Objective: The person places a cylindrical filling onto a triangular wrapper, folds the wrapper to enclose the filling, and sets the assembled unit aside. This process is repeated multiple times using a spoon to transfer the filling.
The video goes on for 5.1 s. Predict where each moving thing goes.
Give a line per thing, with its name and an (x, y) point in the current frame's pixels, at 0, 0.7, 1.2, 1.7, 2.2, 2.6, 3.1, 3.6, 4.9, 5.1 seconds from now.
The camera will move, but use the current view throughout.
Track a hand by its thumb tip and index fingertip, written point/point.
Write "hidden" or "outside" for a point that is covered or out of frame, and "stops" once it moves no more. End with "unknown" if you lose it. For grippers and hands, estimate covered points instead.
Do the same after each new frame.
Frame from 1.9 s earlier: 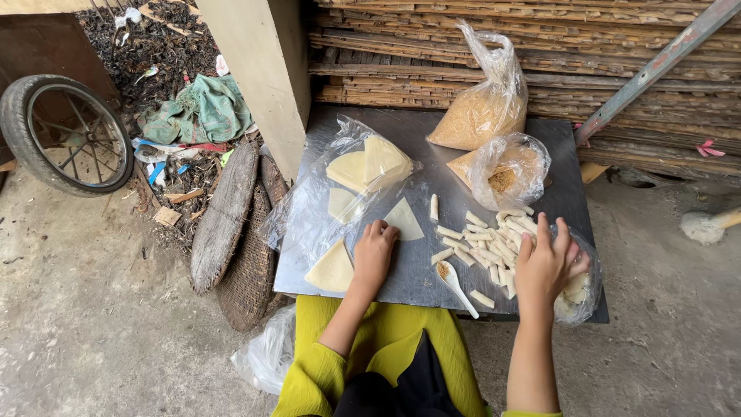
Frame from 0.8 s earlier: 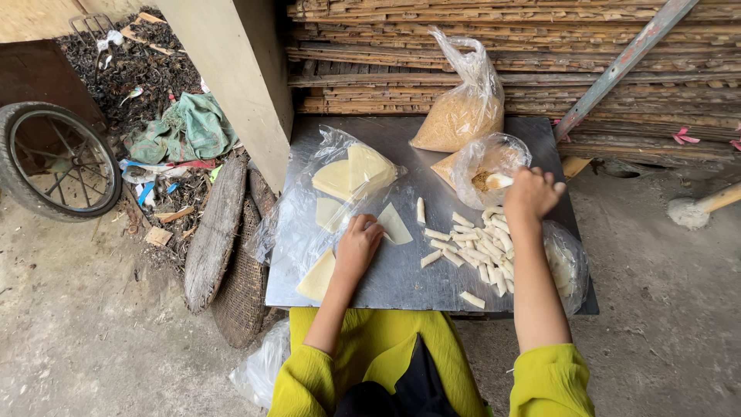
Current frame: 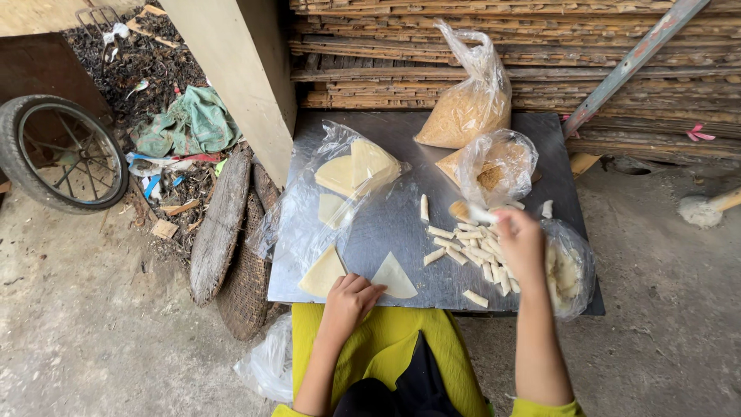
white plastic spoon: (475, 214) (401, 282) (401, 282) (434, 270) (431, 277) stops
triangular pastry wrapper: (394, 278) (392, 278) (391, 277) (393, 277) (394, 277) (394, 278) (389, 272) (389, 267) stops
left hand: (379, 294)/(383, 288) (377, 298)/(377, 291) (378, 298)/(379, 291) (379, 298)/(389, 280) (382, 302)/(385, 292) (382, 301)/(384, 292) (381, 292)/(380, 286) (386, 283)/(383, 278) (382, 274)/(383, 265) (381, 274)/(382, 263)
right hand: (499, 217)/(493, 212) (425, 286)/(421, 277) (427, 288)/(423, 280) (457, 276)/(458, 272) (408, 300)/(416, 289) (411, 293)/(415, 288) (391, 299)/(395, 281) (392, 275)/(393, 271) (395, 278)/(390, 264) (397, 280)/(391, 266)

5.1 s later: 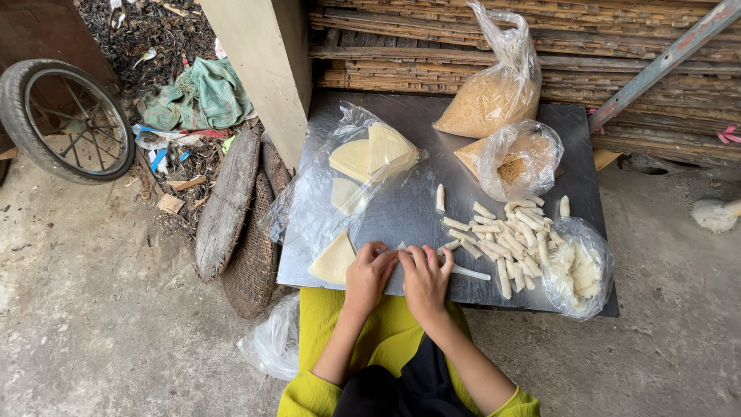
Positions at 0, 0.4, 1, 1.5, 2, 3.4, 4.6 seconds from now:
triangular pastry wrapper: (399, 250) (395, 249) (397, 242) (464, 209) hidden hidden hidden
triangular pastry wrapper: hidden hidden hidden hidden (334, 253) (398, 206) (393, 204)
left hand: (393, 262)/(395, 251) (393, 259)/(395, 247) (374, 262)/(378, 252) (347, 285)/(344, 271) (323, 262)/(324, 261) (313, 271)/(309, 270) (321, 279)/(319, 269)
right hand: (408, 269)/(403, 254) (407, 260)/(403, 247) (396, 258)/(404, 233) (472, 221)/(475, 199) (430, 260)/(431, 242) (401, 212)/(402, 203) (399, 218)/(400, 216)

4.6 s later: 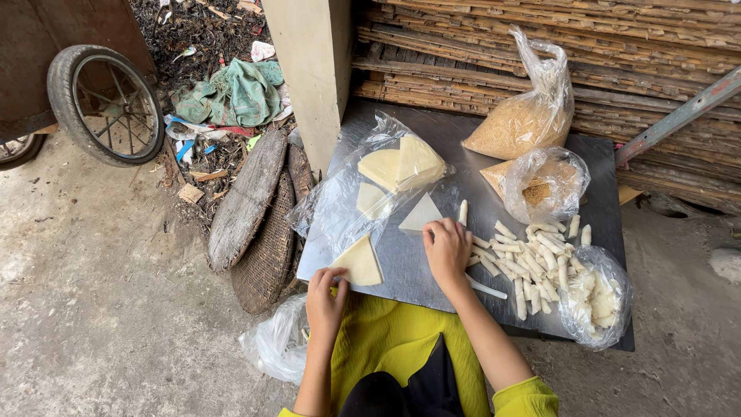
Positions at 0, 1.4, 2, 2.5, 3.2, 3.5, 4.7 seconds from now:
triangular pastry wrapper: hidden hidden hidden (369, 260) (357, 252) (358, 258) (412, 245)
left hand: (343, 281)/(343, 271) (339, 271)/(334, 264) (338, 269)/(334, 269) (355, 268)/(354, 261) (359, 269)/(355, 264) (353, 269)/(352, 262) (349, 269)/(347, 262)
right hand: (425, 230)/(427, 228) (422, 244)/(423, 239) (393, 277)/(396, 252) (389, 261)/(386, 260) (367, 274)/(361, 262) (369, 269)/(365, 261) (418, 269)/(416, 258)

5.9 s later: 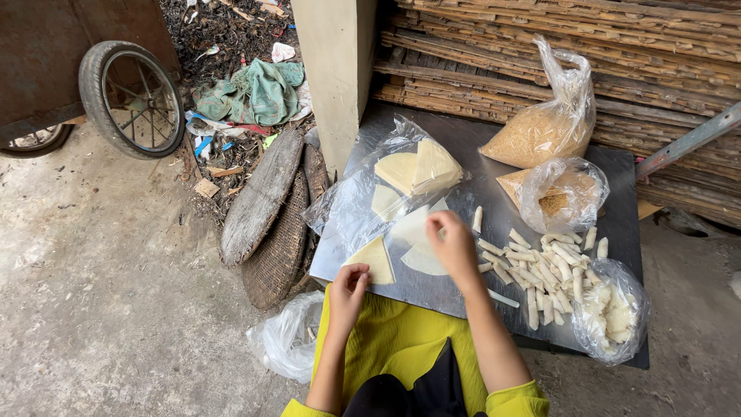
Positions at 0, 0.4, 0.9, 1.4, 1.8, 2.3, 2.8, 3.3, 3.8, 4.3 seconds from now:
triangular pastry wrapper: (413, 228) (420, 258) (419, 266) (424, 269) stops
triangular pastry wrapper: hidden hidden hidden hidden (367, 258) (405, 232) (417, 281) (417, 286) (432, 293) (432, 293)
left hand: (364, 275)/(365, 266) (353, 270)/(342, 255) (345, 271)/(339, 264) (345, 270)/(339, 267) (353, 279)/(350, 268) (357, 279)/(350, 264) (352, 271)/(346, 263) (358, 274)/(353, 268) (411, 308)/(411, 298) (405, 307)/(405, 294)
right hand: (428, 223)/(429, 221) (425, 274)/(428, 271) (416, 287)/(421, 289) (390, 293)/(395, 271) (373, 276)/(373, 272) (420, 235)/(421, 229) (425, 305)/(426, 298) (425, 306)/(426, 298) (486, 303)/(488, 292) (622, 344)/(618, 307)

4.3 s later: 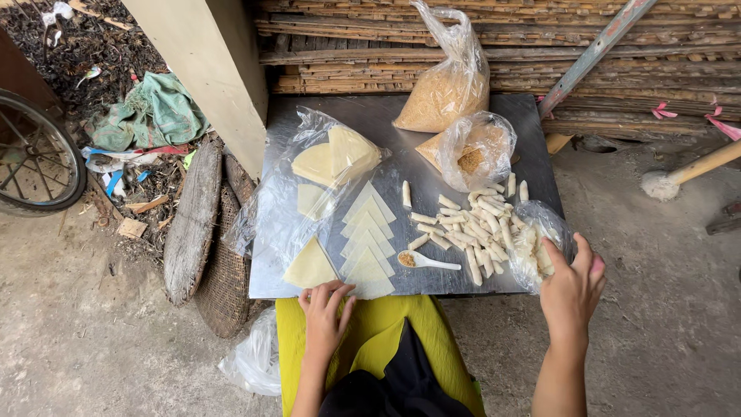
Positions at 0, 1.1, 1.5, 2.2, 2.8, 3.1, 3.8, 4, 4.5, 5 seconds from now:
left hand: (354, 298)/(349, 286) (351, 296)/(354, 286) (352, 297)/(354, 287) (352, 298)/(354, 287) (351, 298)/(354, 288) (352, 298)/(355, 287) (517, 289)/(516, 267) (521, 286)/(517, 261) (512, 283)/(514, 256) (371, 280)/(360, 254)
right hand: (556, 275)/(545, 243) (555, 296)/(549, 269) (579, 284)/(564, 263) (575, 289)/(559, 259) (559, 258)/(544, 240) (573, 261)/(548, 254) (555, 276)/(530, 247) (548, 272)/(528, 250) (568, 270)/(551, 254) (428, 276)/(394, 260)

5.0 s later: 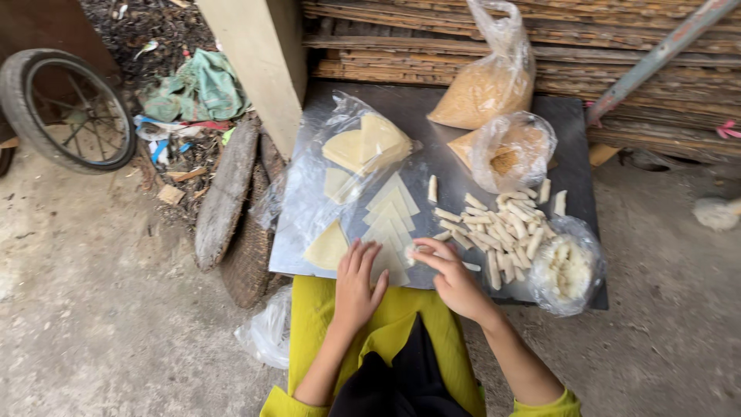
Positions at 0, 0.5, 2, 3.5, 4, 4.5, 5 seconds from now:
left hand: (386, 273)/(377, 246) (394, 277)/(362, 237) (385, 258)/(366, 228) (371, 234)/(372, 206) (373, 226)/(372, 200) stops
right hand: (443, 277)/(410, 257) (420, 243)/(394, 214) (422, 207)/(390, 188) (423, 205)/(405, 180) (432, 182)/(412, 164) (413, 176)/(417, 165) (419, 173)/(421, 158)

